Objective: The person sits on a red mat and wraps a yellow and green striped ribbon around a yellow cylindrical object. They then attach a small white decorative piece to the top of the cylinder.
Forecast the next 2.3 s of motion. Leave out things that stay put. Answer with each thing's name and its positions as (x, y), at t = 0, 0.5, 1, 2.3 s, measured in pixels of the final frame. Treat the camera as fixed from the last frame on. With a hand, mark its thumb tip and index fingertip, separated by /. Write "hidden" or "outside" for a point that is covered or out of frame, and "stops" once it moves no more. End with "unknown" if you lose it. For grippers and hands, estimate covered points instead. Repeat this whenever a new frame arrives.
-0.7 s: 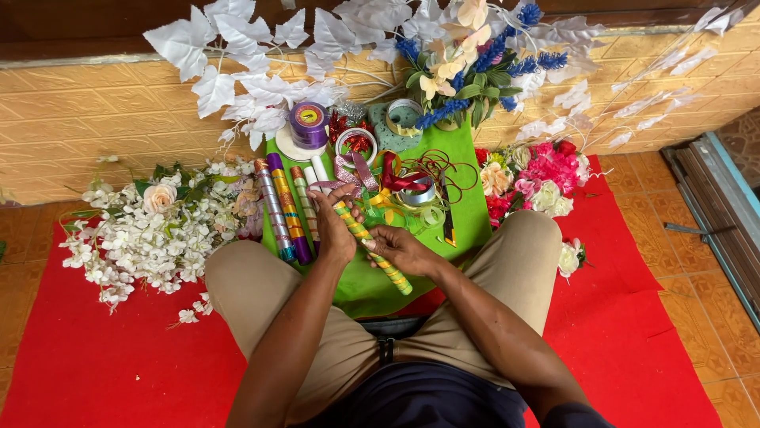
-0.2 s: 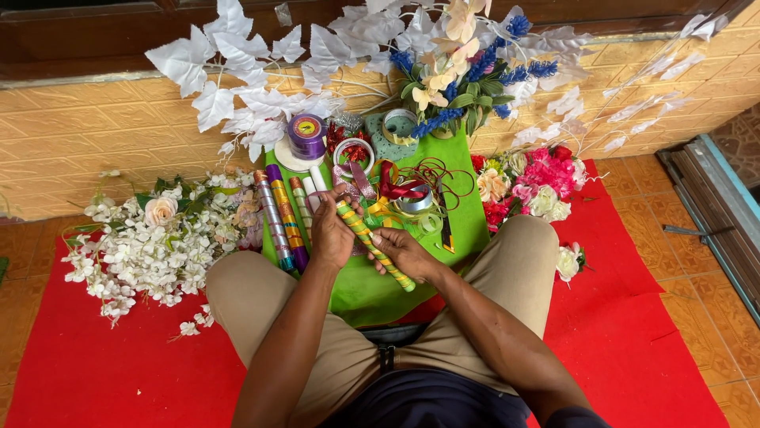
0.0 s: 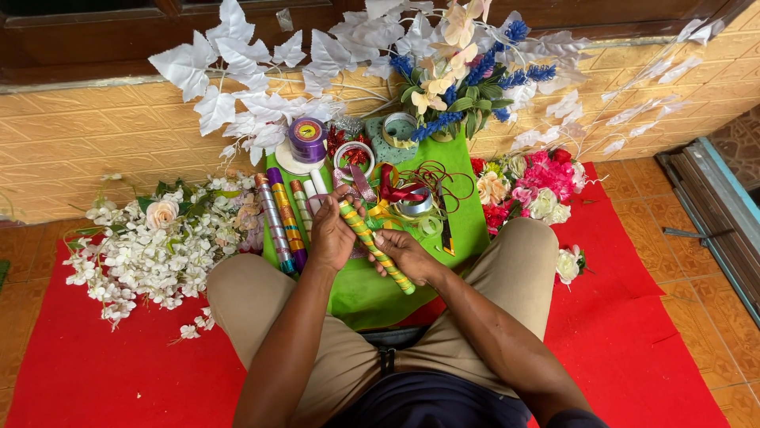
yellow and green ribbon-wrapped cylinder: (376, 247) (379, 247) (380, 249) (371, 232)
left hand: (330, 197)/(346, 186) (341, 202)/(349, 183) (342, 206)/(348, 186) (352, 217)/(354, 203)
right hand: (375, 237)/(366, 248) (378, 236)/(370, 248) (381, 238)/(370, 250) (388, 239)/(384, 236)

